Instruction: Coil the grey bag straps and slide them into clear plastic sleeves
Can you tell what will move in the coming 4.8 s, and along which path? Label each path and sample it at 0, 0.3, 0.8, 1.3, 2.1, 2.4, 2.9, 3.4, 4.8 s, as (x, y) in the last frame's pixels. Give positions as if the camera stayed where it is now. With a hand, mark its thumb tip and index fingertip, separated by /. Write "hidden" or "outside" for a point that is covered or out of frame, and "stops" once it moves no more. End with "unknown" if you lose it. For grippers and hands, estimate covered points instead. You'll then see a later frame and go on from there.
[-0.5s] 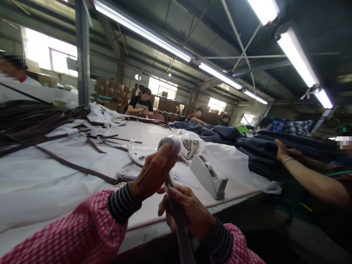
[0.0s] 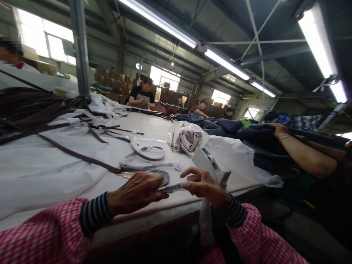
coiled grey strap in plastic sleeve: (159, 180) (158, 185) (165, 192) (165, 186) (160, 177) (158, 172) (159, 172) (157, 173) (155, 173)
left hand: (168, 195)/(157, 191) (166, 204)/(152, 198) (161, 207)/(160, 200) (165, 198)/(169, 189) (157, 183)/(157, 185) (155, 183)/(157, 179) (159, 181)/(158, 181) (158, 182)/(154, 183) (148, 181)/(153, 183)
right hand: (183, 185)/(182, 179) (177, 193)/(176, 194) (170, 190)/(163, 187) (167, 193)/(167, 191) (164, 183)/(163, 178) (163, 180)/(161, 179) (180, 165)/(179, 167) (180, 175)/(180, 177) (152, 185)/(153, 187)

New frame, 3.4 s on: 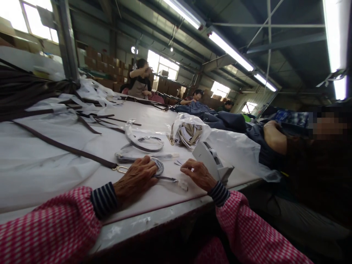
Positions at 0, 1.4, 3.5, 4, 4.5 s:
coiled grey strap in plastic sleeve: (156, 167) (153, 168) (156, 167) (152, 154) (150, 153)
left hand: (157, 178)/(153, 178) (146, 176)/(152, 178) (156, 175)/(153, 175) (156, 146)/(155, 153) (154, 146)/(154, 154)
right hand: (181, 169)/(181, 171) (151, 181)/(152, 183) (187, 167)/(188, 169) (191, 172)/(189, 170) (190, 172)/(188, 171)

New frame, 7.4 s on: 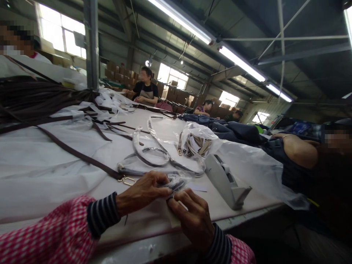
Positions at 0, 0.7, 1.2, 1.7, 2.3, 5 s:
coiled grey strap in plastic sleeve: (174, 183) (168, 186) (167, 190) (171, 191) (166, 190) hidden
paper band strip: (173, 211) (169, 200) (165, 200) hidden hidden hidden
left hand: (173, 191)/(167, 192) (169, 202)/(164, 202) (164, 195)/(168, 195) (171, 191)/(169, 190) (170, 205)/(173, 201) unknown
right hand: (176, 203)/(167, 204) (172, 203)/(171, 210) (168, 200)/(170, 198) (166, 201)/(168, 197) (169, 197)/(169, 200) (245, 183)/(246, 185)

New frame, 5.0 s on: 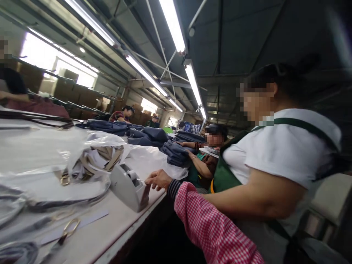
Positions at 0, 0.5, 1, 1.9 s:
right hand: (146, 182)/(148, 183) (149, 181)/(152, 183) (148, 197)/(153, 200) outside

